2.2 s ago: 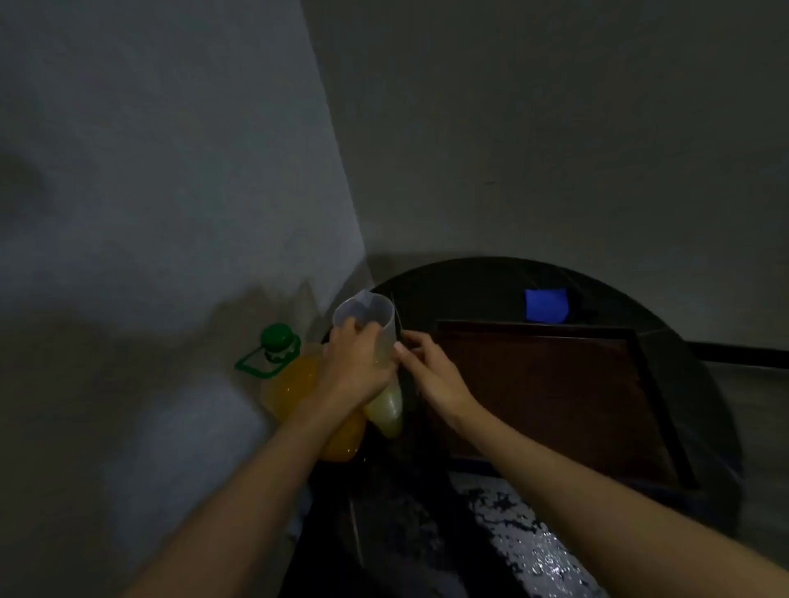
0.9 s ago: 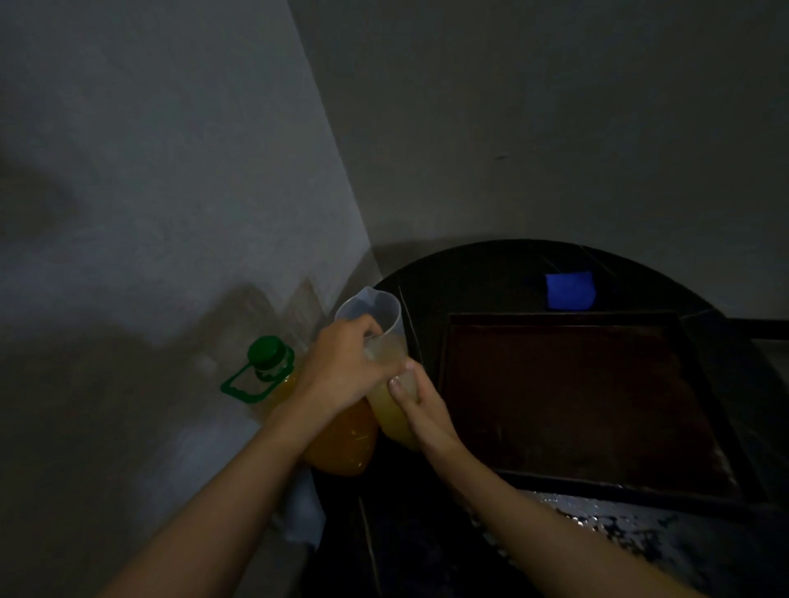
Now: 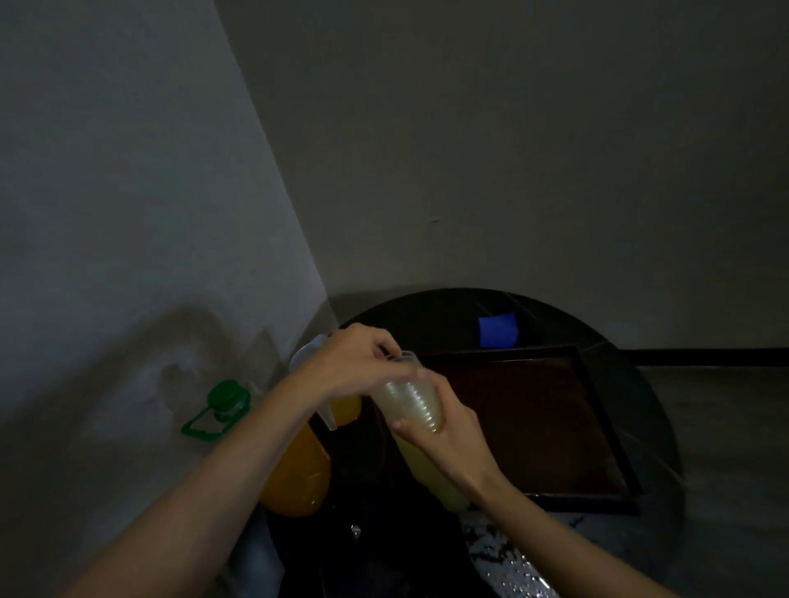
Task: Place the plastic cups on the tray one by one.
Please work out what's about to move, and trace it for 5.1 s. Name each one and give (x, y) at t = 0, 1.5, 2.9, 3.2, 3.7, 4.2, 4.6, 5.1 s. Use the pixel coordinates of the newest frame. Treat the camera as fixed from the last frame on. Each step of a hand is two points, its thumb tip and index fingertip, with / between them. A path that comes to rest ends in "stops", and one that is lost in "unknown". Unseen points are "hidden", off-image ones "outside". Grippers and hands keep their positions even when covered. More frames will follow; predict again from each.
stack of clear plastic cups: (422, 429) (522, 371) (530, 355) (517, 370) (521, 368) (528, 369) (543, 360) (540, 358)
clear plastic cup: hidden hidden hidden hidden hidden (493, 288) (469, 312) (454, 354)
left hand: (423, 368)/(411, 356) (426, 364)/(420, 328) (430, 337)/(421, 317) (518, 308)/(517, 308) (525, 321)/(513, 319) (488, 269)/(481, 276) (470, 318)/(452, 290) (455, 369)/(449, 337)
right hand: (390, 422)/(409, 364) (516, 353)/(555, 309) (528, 336)/(564, 297) (503, 348)/(529, 304) (506, 347)/(524, 309) (510, 351)/(530, 310) (532, 341)/(559, 300) (531, 341)/(559, 299)

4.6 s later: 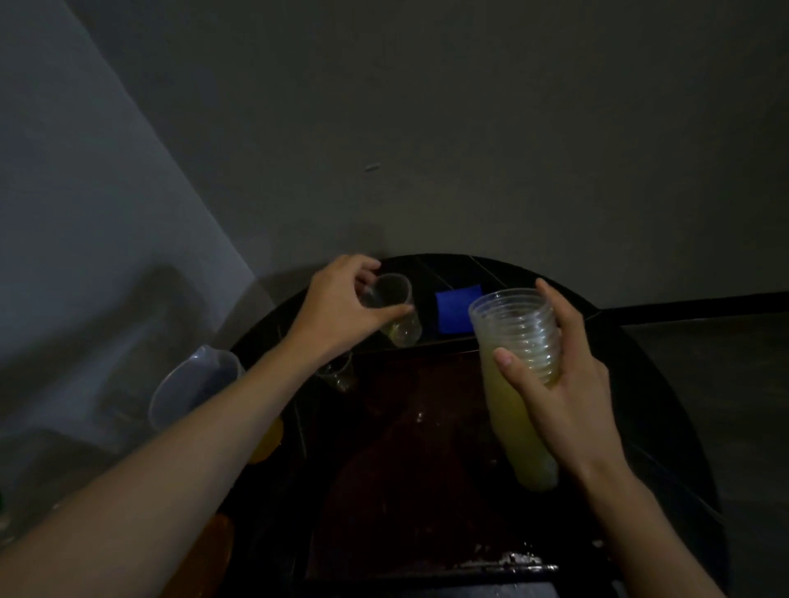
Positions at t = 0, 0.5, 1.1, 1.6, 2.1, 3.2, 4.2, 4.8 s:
stack of clear plastic cups: (520, 387) (516, 386) (513, 387) (519, 394) (517, 405) (569, 383) (568, 382) (573, 387)
clear plastic cup: (396, 308) (388, 363) (388, 359) stops
left hand: (409, 309)/(382, 266) (399, 378)/(389, 331) (396, 375)/(392, 335) (364, 254)/(378, 256) (507, 324)/(493, 314) (453, 363)/(448, 308) (464, 338)/(449, 312) (595, 304)/(560, 300)
right hand: (500, 357)/(543, 277) (498, 356)/(544, 277) (496, 356)/(544, 279) (496, 346)/(536, 281) (488, 368)/(509, 296) (557, 341)/(593, 272) (556, 339)/(597, 268) (555, 342)/(588, 271)

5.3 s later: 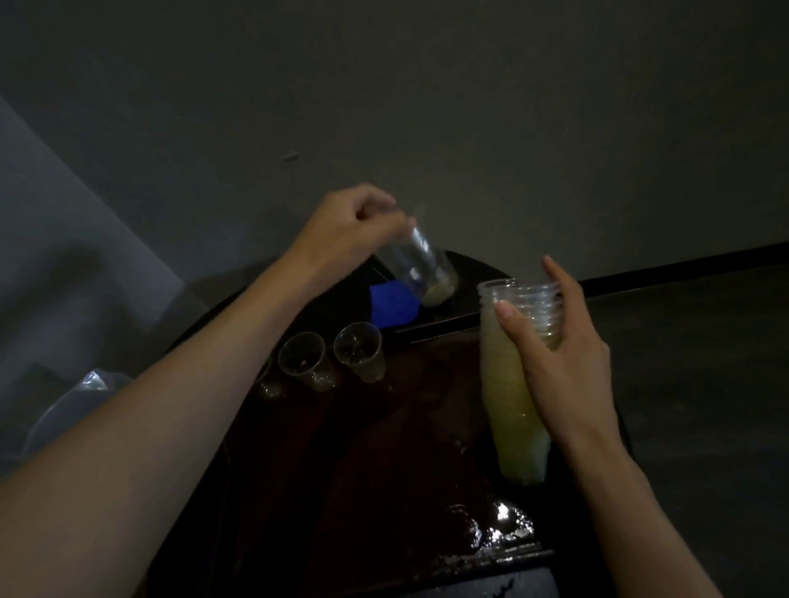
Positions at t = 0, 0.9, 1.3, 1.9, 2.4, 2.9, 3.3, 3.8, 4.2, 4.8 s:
stack of clear plastic cups: (519, 380) (541, 370) (552, 366) (540, 376) (511, 378) (603, 365) (606, 364) (603, 362) (603, 360) (424, 432)
clear plastic cup: (417, 261) (426, 340) (426, 341) (417, 342) stops
clear plastic cup: hidden hidden hidden hidden hidden (476, 254) (477, 332) (481, 330) (480, 332) (472, 328)
left hand: (417, 221)/(406, 214) (434, 353)/(425, 302) (436, 339)/(424, 292) (541, 255)/(515, 270) (507, 296)/(478, 287) (482, 238)/(460, 220) (483, 349)/(479, 293) (488, 343)/(485, 302) (487, 343)/(485, 297) (421, 340)/(408, 327)
right hand: (504, 307)/(548, 247) (538, 291)/(585, 240) (557, 289)/(606, 236) (519, 309)/(552, 249) (482, 339)/(488, 271) (620, 278)/(640, 249) (628, 279)/(644, 249) (625, 270)/(642, 248) (627, 273)/(642, 248) (376, 380)/(398, 311)

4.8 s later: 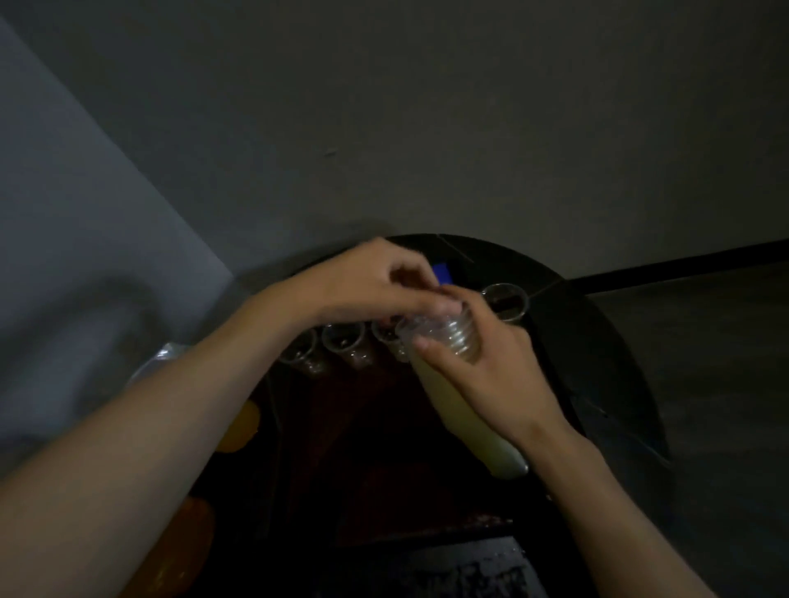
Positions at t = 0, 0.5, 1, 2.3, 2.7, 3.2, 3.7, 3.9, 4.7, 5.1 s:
stack of clear plastic cups: (460, 388) (355, 448) (400, 408) (391, 409) (399, 412) (450, 395) (447, 390) (447, 389) (450, 386) (437, 391)
clear plastic cup: hidden (300, 365) (288, 382) (292, 393) stops
clear plastic cup: hidden hidden hidden hidden hidden (300, 321) (335, 382) (338, 381) (347, 386) (347, 386)
left hand: (458, 307)/(444, 300) (309, 337)/(300, 337) (303, 388)/(284, 341) (320, 314)/(332, 332) (391, 338)/(382, 345) (296, 289)/(295, 296) (353, 389)/(335, 344) (358, 390)/(342, 346) (355, 350)/(344, 337) (434, 329)/(419, 332)
right hand: (419, 340)/(436, 285) (291, 417)/(315, 346) (358, 362)/(379, 303) (343, 374)/(371, 299) (340, 381)/(380, 337) (400, 342)/(425, 312) (407, 331)/(429, 306) (406, 331)/(428, 308) (407, 334)/(431, 305) (380, 366)/(417, 320)

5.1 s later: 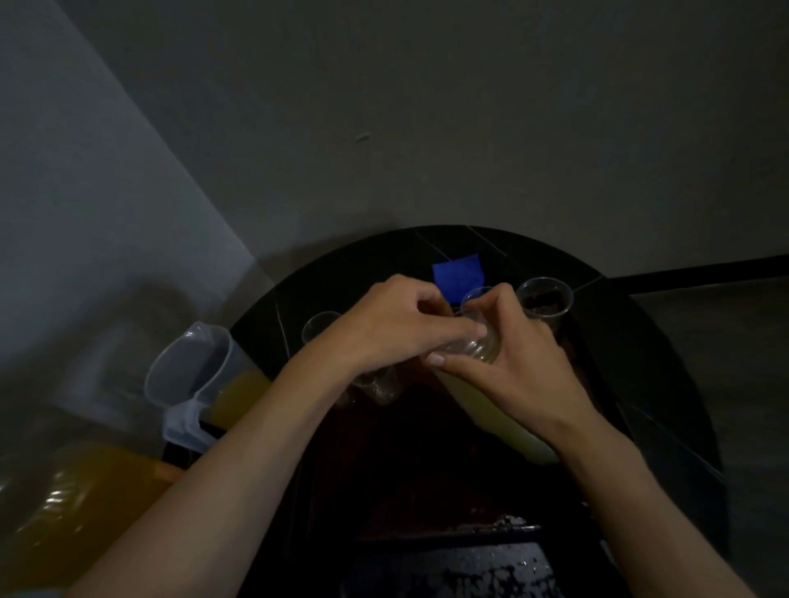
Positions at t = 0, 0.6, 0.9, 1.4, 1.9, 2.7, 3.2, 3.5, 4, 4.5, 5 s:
stack of clear plastic cups: (491, 388) (492, 381) (536, 374) (588, 347) (583, 349) (578, 350) (553, 363) (560, 363) (605, 357) (647, 349) (641, 348)
clear plastic cup: hidden hidden (412, 247) (435, 361) (438, 368) (436, 368) (432, 362) stops
clear plastic cup: hidden hidden hidden hidden hidden hidden hidden hidden (500, 249) (499, 352) (502, 368)
left hand: (484, 322)/(464, 325) (483, 285)/(457, 306) (400, 202)/(388, 221) (452, 375)/(436, 310) (456, 382)/(435, 320) (458, 374)/(435, 330) (549, 271)/(527, 295) (556, 278)/(527, 294) (493, 198)/(475, 215) (521, 358)/(502, 309) (525, 374)/(502, 325)
right hand: (435, 358)/(465, 312) (438, 345)/(463, 302) (485, 322)/(512, 283) (584, 270)/(608, 248) (573, 272)/(599, 250) (568, 274)/(594, 251) (508, 323)/(513, 251) (509, 324)/(515, 268) (562, 309)/(573, 253) (624, 271)/(641, 233) (620, 273)/(633, 238)

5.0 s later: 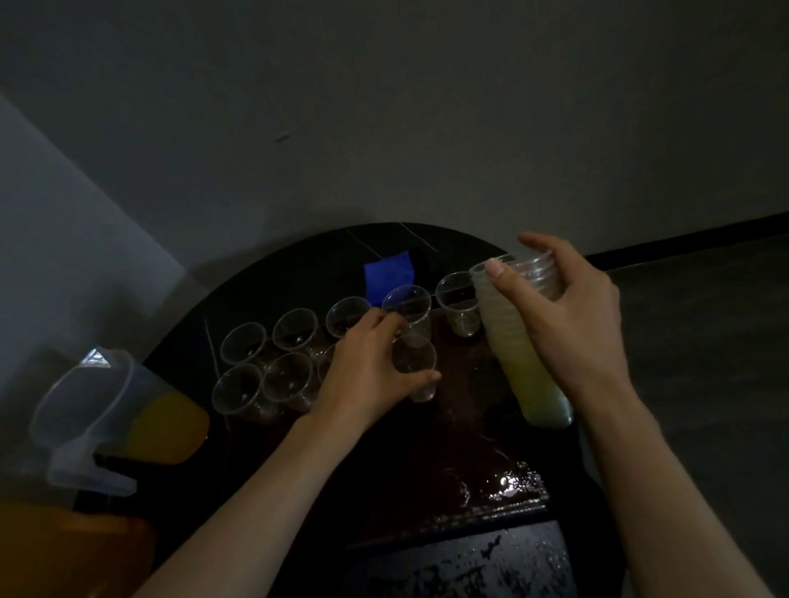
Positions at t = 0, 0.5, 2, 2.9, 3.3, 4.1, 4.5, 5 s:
stack of clear plastic cups: (526, 339) (530, 339) (558, 345) (590, 349) (591, 346) (582, 346) (434, 387) (263, 455)
clear plastic cup: (417, 367) (417, 366) (432, 373) stops
clear plastic cup: hidden hidden (495, 226) (504, 349) (506, 350) (379, 402) stops
left hand: (438, 371)/(416, 323) (441, 372)/(415, 331) (477, 179)/(443, 216) (500, 373)/(471, 315) (502, 372)/(472, 312) (499, 308)/(475, 280) (425, 312)/(411, 302) (210, 370)/(233, 384)
right hand: (494, 268)/(519, 231) (500, 266)/(524, 230) (498, 287)/(546, 257) (564, 251)/(604, 251) (566, 247)/(606, 250) (562, 248)/(583, 247) (418, 253)/(396, 294) (228, 349)/(198, 379)

